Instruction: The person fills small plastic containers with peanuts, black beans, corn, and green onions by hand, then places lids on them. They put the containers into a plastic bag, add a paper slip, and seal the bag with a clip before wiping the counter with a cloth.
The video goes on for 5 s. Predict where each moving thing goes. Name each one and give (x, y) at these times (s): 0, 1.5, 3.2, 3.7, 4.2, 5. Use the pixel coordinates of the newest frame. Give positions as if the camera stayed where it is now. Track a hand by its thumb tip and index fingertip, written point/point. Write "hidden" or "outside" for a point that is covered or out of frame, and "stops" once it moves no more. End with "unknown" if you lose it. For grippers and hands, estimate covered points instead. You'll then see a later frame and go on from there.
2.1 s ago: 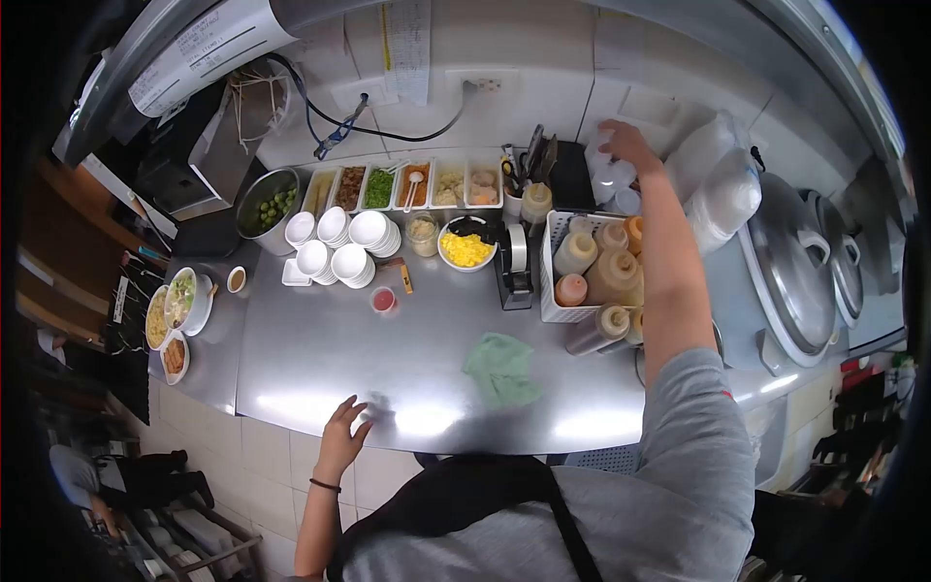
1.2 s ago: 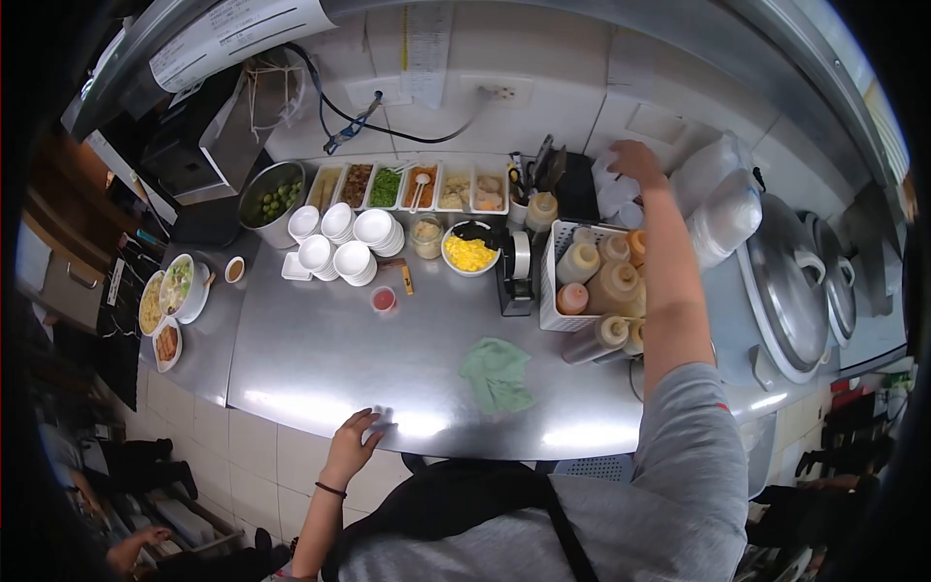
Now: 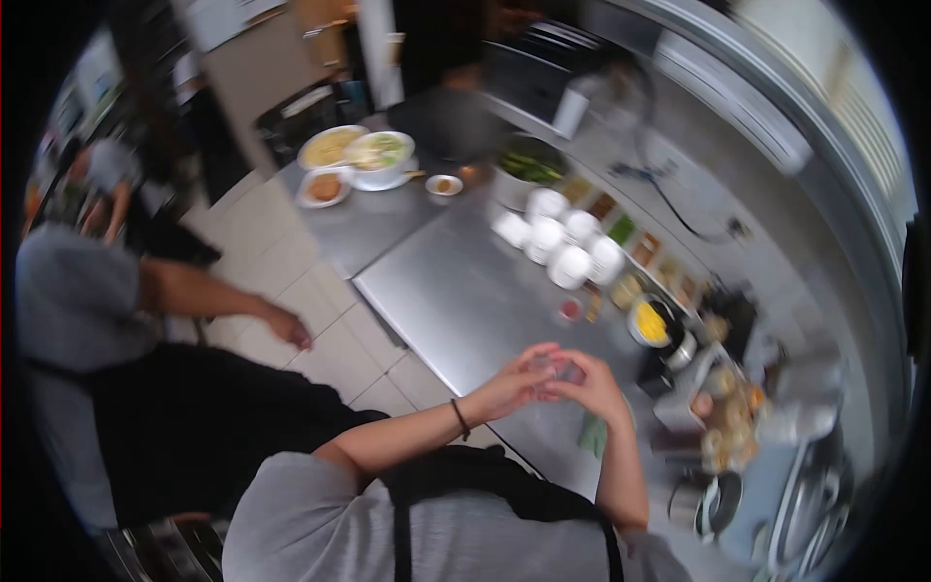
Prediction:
small clear plastic cup with hinged lid: (560, 371) outside hidden hidden hidden hidden
left hand: (547, 363)/(555, 341) outside unknown
right hand: (551, 385)/(557, 358) outside unknown

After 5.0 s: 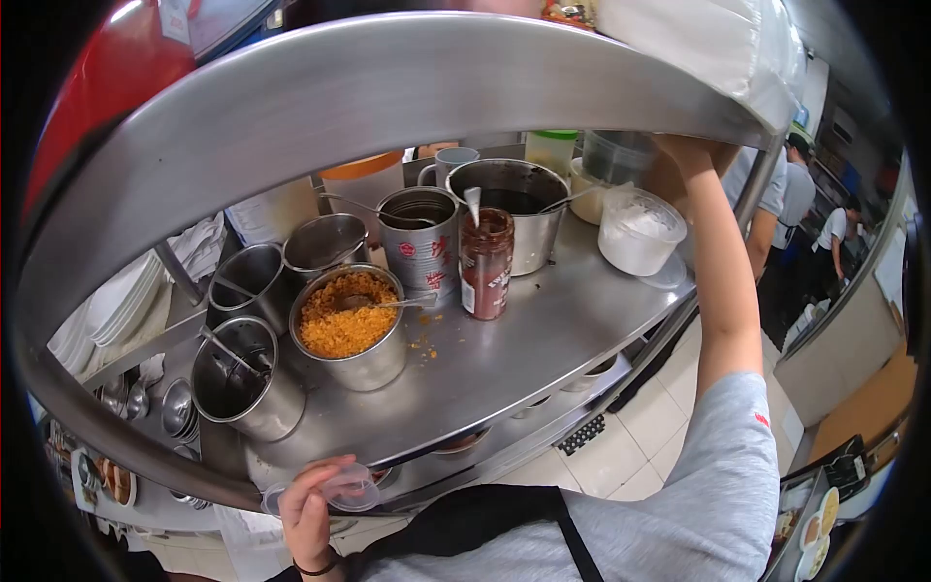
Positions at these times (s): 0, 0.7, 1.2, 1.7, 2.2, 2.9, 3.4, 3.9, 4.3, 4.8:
small clear plastic cup with hinged lid: (351, 489) (340, 484) (342, 486) (363, 486) (396, 498) (474, 401) (531, 323) (546, 323) (558, 319) (525, 510)
large translucent peanut tub: (364, 192) (365, 177) (365, 167) (456, 143) (565, 164) (566, 332) (586, 337) (604, 310) (622, 337) (557, 382)
orange tub lid: (361, 164) hidden hidden (530, 130) (649, 174) (580, 269) (599, 280) (611, 205) (665, 221) (625, 298)
left hand: (313, 494)/(332, 462) (309, 493)/(328, 458) (312, 494)/(331, 461) (323, 487)/(347, 462) (359, 492)/(386, 476) (572, 385)/(590, 340) (548, 328)/(514, 265) (559, 321)/(515, 271) (554, 322)/(549, 292) (488, 477)/(516, 468)
right hand: (648, 97)/(653, 85) (374, 103)/(373, 89) (451, 65)/(451, 49) (528, 133)/(530, 114) (635, 213)/(651, 187) (621, 245)/(623, 225) (507, 212)/(536, 217) (522, 144)/(533, 154) (615, 126)/(619, 141) (613, 327)/(631, 308)

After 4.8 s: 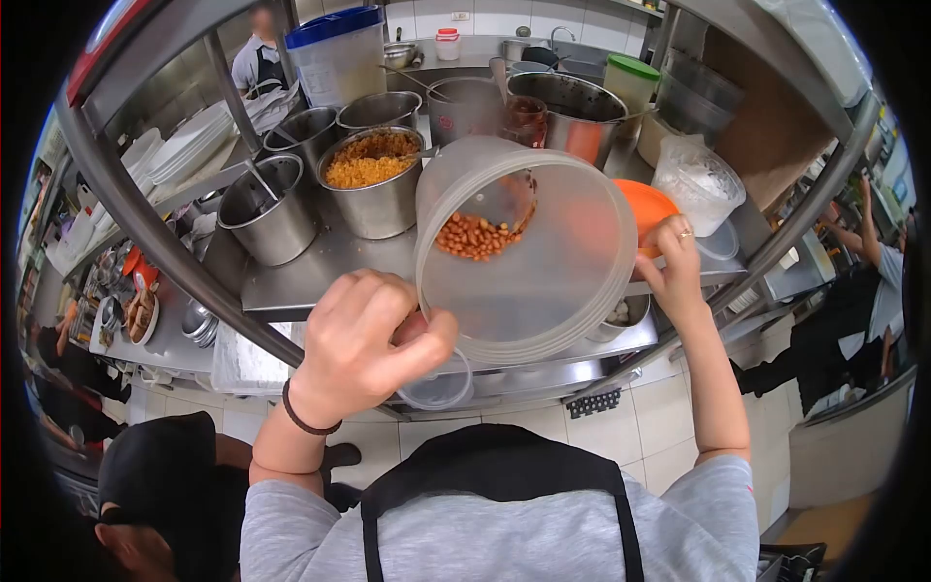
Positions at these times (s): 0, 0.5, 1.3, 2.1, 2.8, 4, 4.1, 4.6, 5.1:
small clear plastic cup with hinged lid: (433, 375) (480, 362) (393, 168) (369, 251) (363, 246) (426, 296) (418, 294) (415, 297) (396, 296)
large translucent peanut tub: (521, 247) (548, 221) (493, 208) (471, 193) stops
orange tub lid: (643, 215) (633, 219) (617, 225) stops
left hand: (414, 323)/(439, 316) (463, 311)/(484, 295) (426, 187)/(420, 157) (312, 178)/(346, 167) (305, 174)/(348, 167) (382, 207)/(429, 230) (367, 206)/(423, 228) (355, 206)/(418, 209) (349, 210)/(391, 222)
right hand: (628, 251)/(654, 239) (532, 255)/(510, 230) (483, 176)/(466, 176) (354, 234)/(341, 233) (350, 184)/(339, 187) (496, 176)/(491, 171) (488, 152)/(481, 151) (410, 262)/(391, 266) (486, 124)/(479, 119)

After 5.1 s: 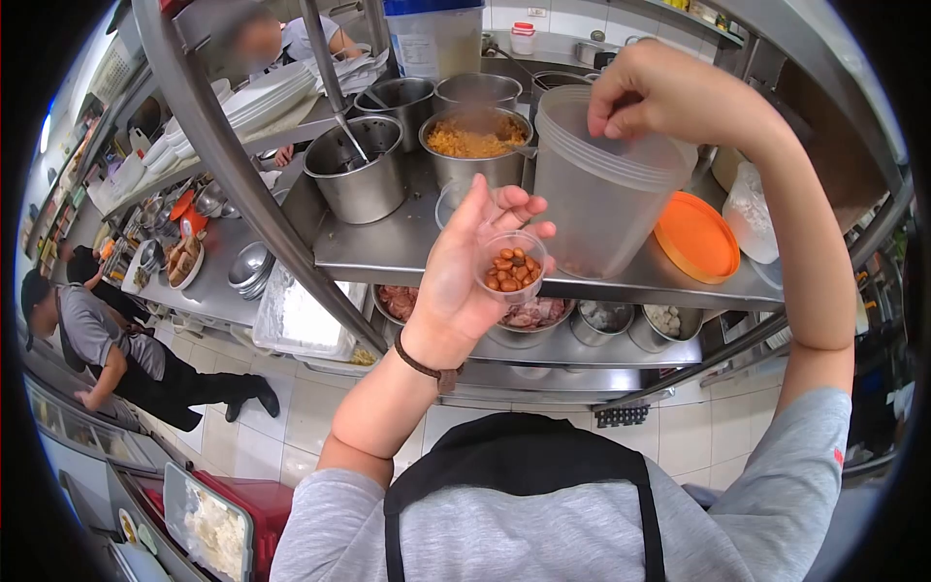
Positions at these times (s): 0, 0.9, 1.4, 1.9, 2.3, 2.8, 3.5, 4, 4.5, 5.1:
small clear plastic cup with hinged lid: (512, 268) (523, 249) (490, 246) (519, 258) (514, 255) (465, 265) (465, 261) (465, 259) (497, 276) (629, 405)
large translucent peanut tub: (604, 192) (604, 192) (604, 192) (604, 192) (604, 192) (604, 192) (721, 151) (614, 24) (541, 68) hidden
orange tub lid: (697, 237) (697, 237) (707, 249) (638, 127) (613, 132) (611, 125) (810, 169) (678, 42) (547, 38) hidden
left hand: (477, 176)/(518, 195) (484, 163)/(528, 187) (449, 166)/(489, 188) (492, 168)/(538, 172) (483, 166)/(531, 175) (428, 187)/(474, 194) unknown
right hand: (618, 123)/(611, 116) (707, 153)/(711, 152) (727, 283)/(728, 249) (691, 93)/(674, 89) (611, 88)/(582, 55) (685, 196)/(688, 130) (798, 205)/(780, 195) (681, 67)/(666, 58) (585, 53)/(580, 44) (716, 407)/(706, 414)

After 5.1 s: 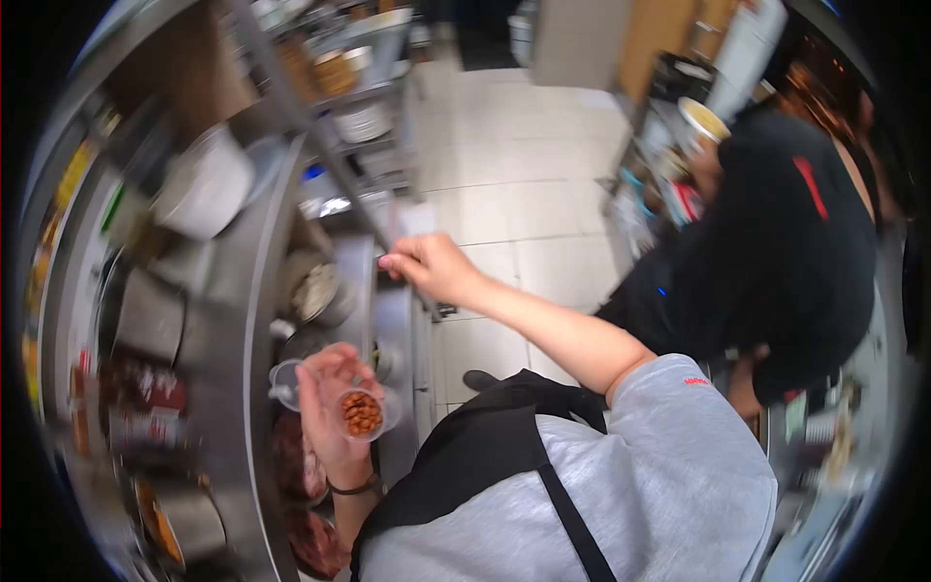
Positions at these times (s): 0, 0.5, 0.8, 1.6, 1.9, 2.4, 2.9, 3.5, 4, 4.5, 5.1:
small clear plastic cup with hinged lid: (364, 412) (562, 359) (617, 345) (748, 542) (802, 523) (824, 472) (832, 420) (822, 374) (833, 330) (838, 325) (841, 335)
left hand: (296, 369)/(339, 358) (543, 293)/(574, 307) (613, 282)/(636, 301) (781, 525)/(764, 540) (829, 503)/(818, 514) (848, 449)/(844, 451) (841, 401)/(834, 409) (828, 358)/(823, 365) (837, 316)/(835, 325) (842, 311)/(839, 321) (845, 322)/(843, 330)
right hand: (385, 262)/(395, 271) (690, 308)/(689, 301) (705, 323)/(707, 330) (747, 560)/(753, 554) (760, 558)/(782, 553) (816, 478)/(832, 469) (830, 429)/(840, 417) (837, 394)/(839, 391) (840, 377)/(840, 375) (846, 369)/(851, 364) (845, 340)/(849, 331)

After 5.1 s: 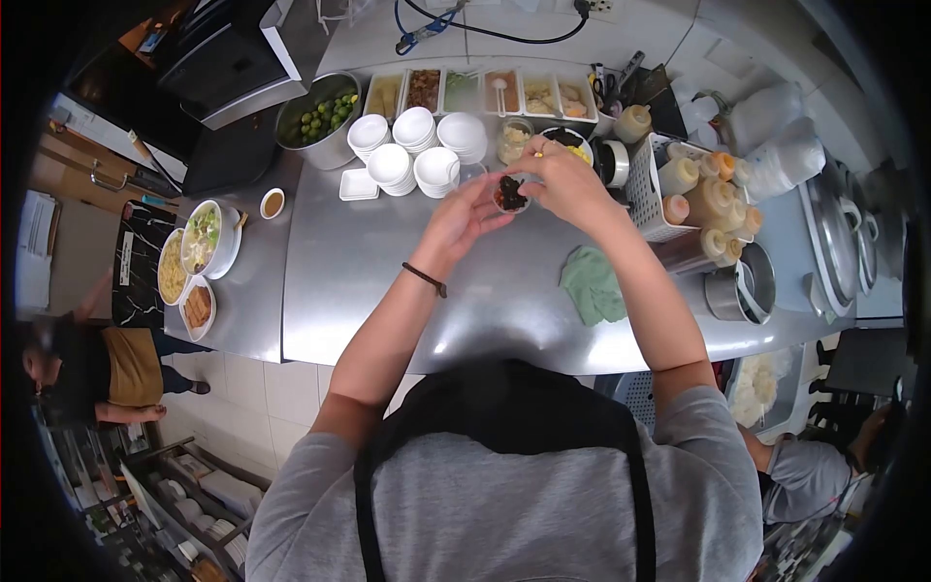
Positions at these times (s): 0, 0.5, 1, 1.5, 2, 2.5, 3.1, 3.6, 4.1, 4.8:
small clear plastic cup with hinged lid: (511, 194) (506, 200) (492, 197) (509, 190) (506, 198) (514, 213) (517, 218) (509, 209) (508, 215) (518, 212)
left hand: (486, 171)/(505, 170) (481, 180)/(499, 182) (467, 177)/(486, 178) (483, 167)/(502, 171) (504, 193)/(502, 176) (510, 213)/(511, 183) (489, 187)/(509, 195) (501, 194)/(506, 192) (509, 210)/(509, 191) (518, 215)/(515, 184)
right hand: (528, 189)/(514, 165) (532, 178)/(525, 162) (577, 128)/(574, 120) (542, 180)/(532, 170) (535, 206)/(522, 193) (514, 232)/(514, 183) (515, 235)/(512, 191) (524, 221)/(528, 190) (534, 210)/(530, 192) (520, 204)/(523, 190)

